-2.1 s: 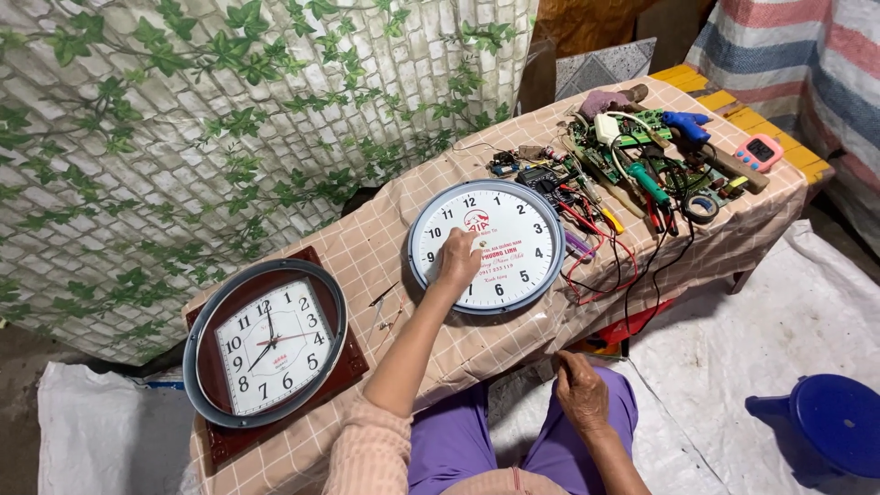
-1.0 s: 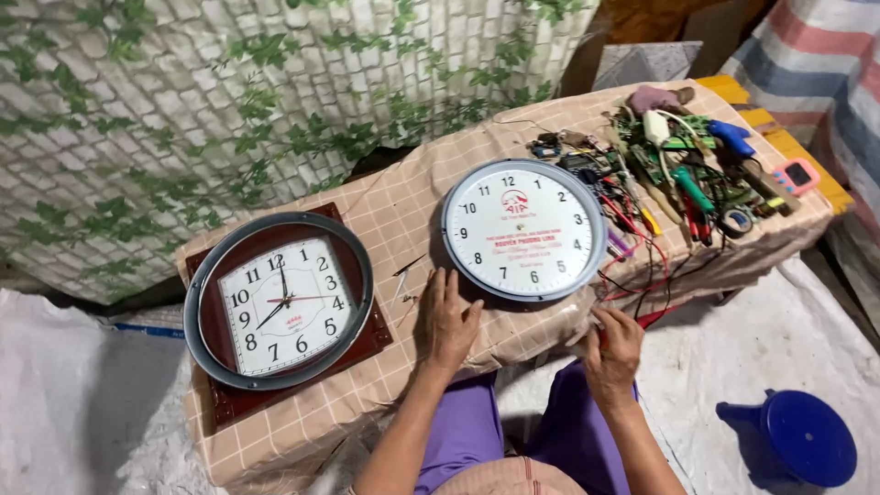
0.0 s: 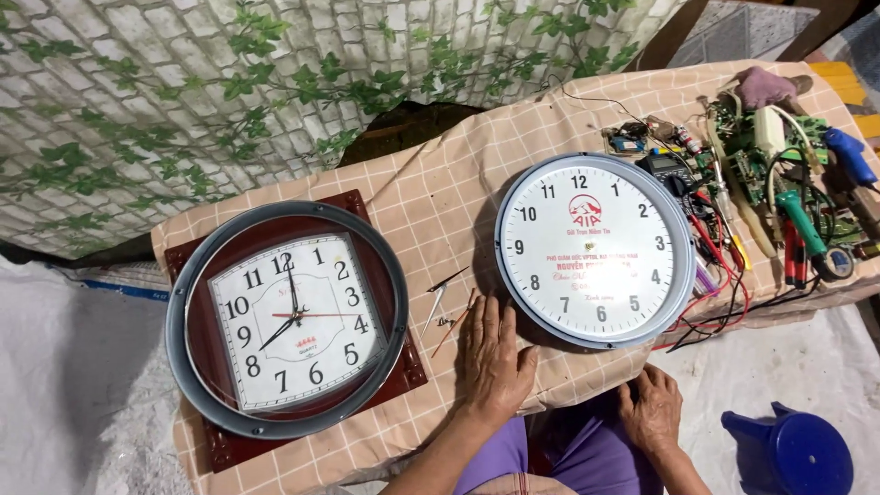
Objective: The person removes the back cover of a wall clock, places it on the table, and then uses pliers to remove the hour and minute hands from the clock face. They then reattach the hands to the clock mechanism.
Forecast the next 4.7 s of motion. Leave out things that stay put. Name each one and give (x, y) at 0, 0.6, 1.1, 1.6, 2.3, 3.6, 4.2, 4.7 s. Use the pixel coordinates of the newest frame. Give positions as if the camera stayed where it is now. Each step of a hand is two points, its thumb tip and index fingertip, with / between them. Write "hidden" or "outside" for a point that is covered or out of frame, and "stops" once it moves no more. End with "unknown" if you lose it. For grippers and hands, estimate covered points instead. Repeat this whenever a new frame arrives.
green-handled soldering iron: (800, 221) (800, 221) (800, 221) (800, 221) (800, 221) (819, 229) (781, 228) (755, 218)
left hand: (535, 351)/(509, 303) (531, 353)/(507, 307) (535, 353)/(512, 311) (531, 351)/(514, 316) (534, 348)/(515, 319) (529, 338)/(510, 314) stops
right hand: (622, 386)/(630, 367) (613, 386)/(618, 368) (656, 398)/(657, 388) (727, 380)/(729, 369) (764, 307)/(764, 293) (834, 257)/(824, 257) (790, 250)/(783, 249) (768, 240)/(776, 235)

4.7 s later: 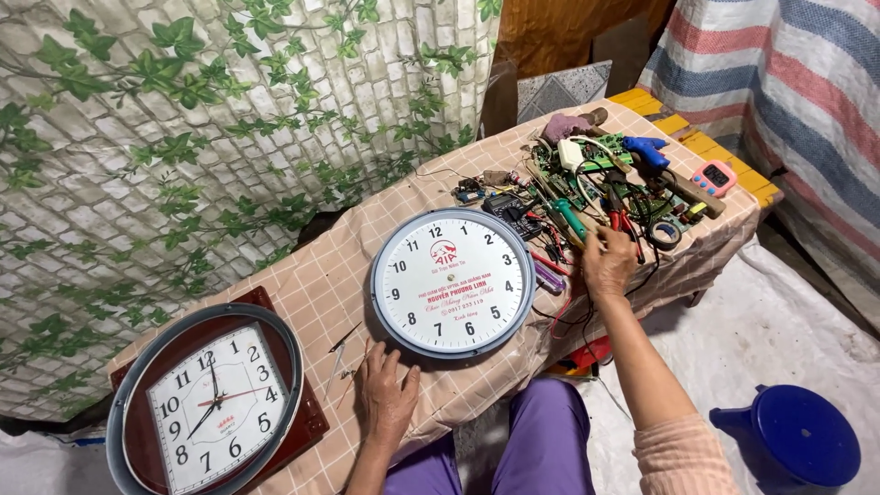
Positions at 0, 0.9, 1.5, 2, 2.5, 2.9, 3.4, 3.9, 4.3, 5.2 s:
red and black handled pliers: (620, 220) (633, 226) (522, 296) (459, 295) (440, 269) (443, 265) (434, 269) (434, 267) (434, 271) (428, 264)
left hand: (415, 368)/(398, 351) (415, 367)/(399, 350) (407, 368)/(391, 347) (466, 302)/(468, 302) (453, 264)/(453, 254) (450, 260)/(454, 254) (446, 264)/(446, 253) (444, 262)/(444, 254) (447, 264)/(448, 258) (435, 258)/(446, 261)
right hand: (592, 232)/(598, 227) (649, 245)/(645, 248) (548, 305)/(550, 300) (463, 293)/(477, 292) (459, 260)/(455, 252) (460, 255)/(455, 245) (461, 256)/(454, 246) (458, 258)/(455, 249) (453, 268)/(443, 244) (413, 260)/(417, 235)

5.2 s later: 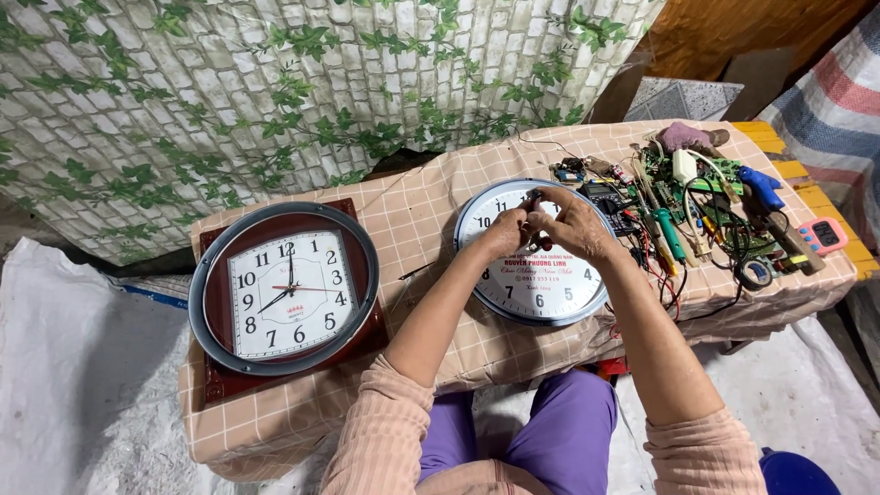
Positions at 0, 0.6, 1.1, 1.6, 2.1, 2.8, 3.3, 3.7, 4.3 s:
left hand: (532, 221)/(538, 227) (538, 255)/(528, 216) (563, 250)/(542, 210) (562, 242)/(551, 218) (547, 253)/(547, 225) (529, 230)/(534, 218) (533, 225)/(535, 209) (534, 222)/(541, 209) (551, 237)/(539, 191)
right hand: (524, 214)/(529, 192) (526, 206)/(527, 197) (529, 196)/(530, 193) (523, 193)/(539, 190) (533, 238)/(553, 176) (553, 211)/(573, 187) (574, 215)/(583, 203) (574, 223)/(586, 214) (570, 220)/(583, 212)

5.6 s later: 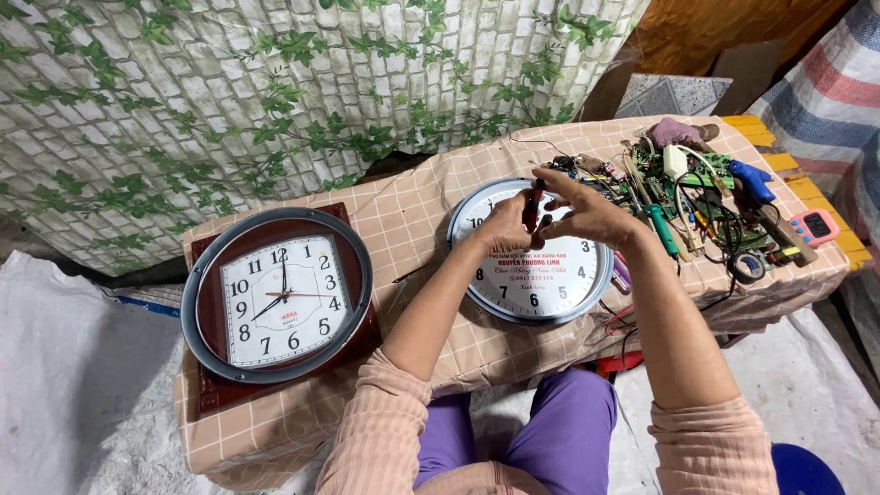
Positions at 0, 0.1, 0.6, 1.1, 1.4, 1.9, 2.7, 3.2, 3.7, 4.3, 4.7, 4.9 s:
red and black handled pliers: (533, 214) (534, 215) (546, 210) (546, 213) (543, 216) (539, 217) (529, 228) (538, 229) (543, 230) (529, 222) stops
left hand: (552, 238)/(542, 207) (552, 240)/(546, 204) (557, 239)/(540, 188) (549, 235)/(557, 211) (551, 227)/(556, 213) (554, 221)/(554, 211) (513, 221)/(511, 204) (527, 227)/(518, 218) (535, 222)/(522, 205) (557, 246)/(527, 214) (547, 247)/(527, 216) (539, 248)/(529, 207)
right hand: (540, 241)/(529, 167) (533, 239)/(531, 170) (530, 229)/(560, 173) (528, 223)/(570, 185) (562, 213)/(569, 193) (558, 211)/(560, 197) (552, 208)/(555, 195) (561, 212)/(563, 198) (565, 219)/(566, 205) (559, 239)/(520, 190) (544, 236)/(513, 194) (539, 236)/(521, 190)

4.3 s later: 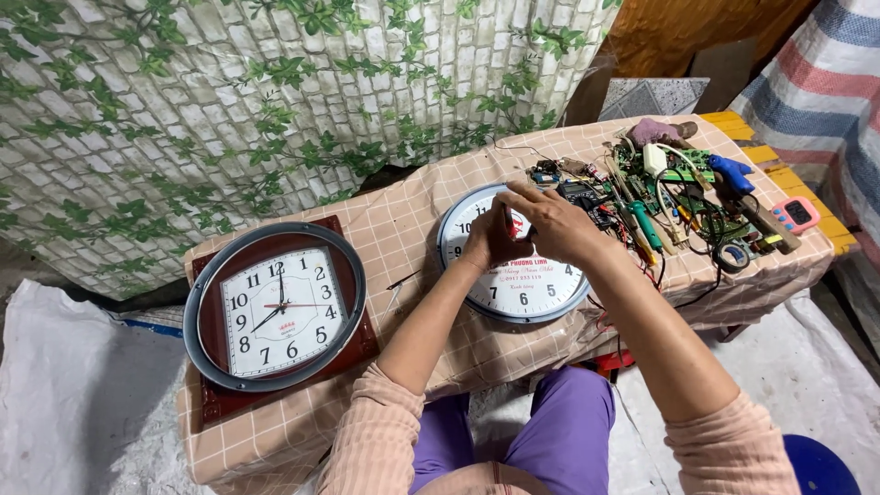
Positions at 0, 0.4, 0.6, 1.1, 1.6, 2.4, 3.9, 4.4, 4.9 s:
left hand: (540, 246)/(510, 217) (530, 248)/(510, 219) (524, 249)/(513, 210) (528, 240)/(523, 190) (530, 232)/(532, 201) (531, 231)/(503, 192) (535, 243)/(516, 203) (527, 241)/(519, 207) (501, 273)/(499, 233)
right hand: (540, 239)/(500, 194) (525, 236)/(493, 198) (521, 237)/(502, 194) (503, 232)/(523, 200) (497, 214)/(535, 202) (495, 203)/(535, 196) (535, 237)/(508, 185) (524, 233)/(505, 177) (513, 235)/(525, 183)

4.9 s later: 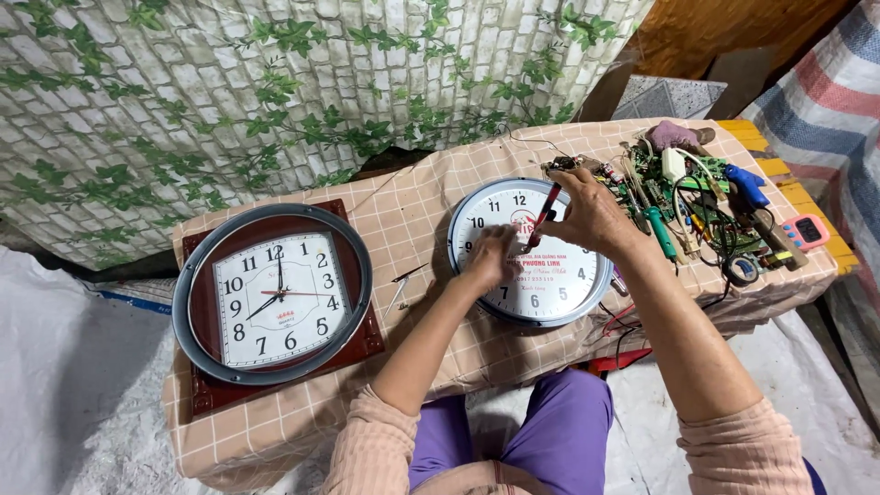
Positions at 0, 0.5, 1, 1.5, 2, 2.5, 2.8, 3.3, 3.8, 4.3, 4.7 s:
left hand: (514, 267)/(516, 227) (542, 237)/(536, 225) (535, 236)/(539, 235) (548, 238)/(536, 232) (552, 237)/(531, 213) (540, 248)/(539, 214) (533, 245)/(537, 207) (518, 272)/(512, 219) (516, 273)/(514, 231) (535, 250)/(534, 231) (538, 231)/(539, 225)
right hand: (536, 231)/(553, 176) (539, 218)/(577, 190) (530, 220)/(571, 200) (568, 209)/(565, 199) (561, 215)/(562, 205) (541, 240)/(540, 167) (535, 239)/(537, 181) (528, 225)/(561, 181) (538, 228)/(579, 186) (526, 226)/(564, 184) (552, 200)/(561, 182)

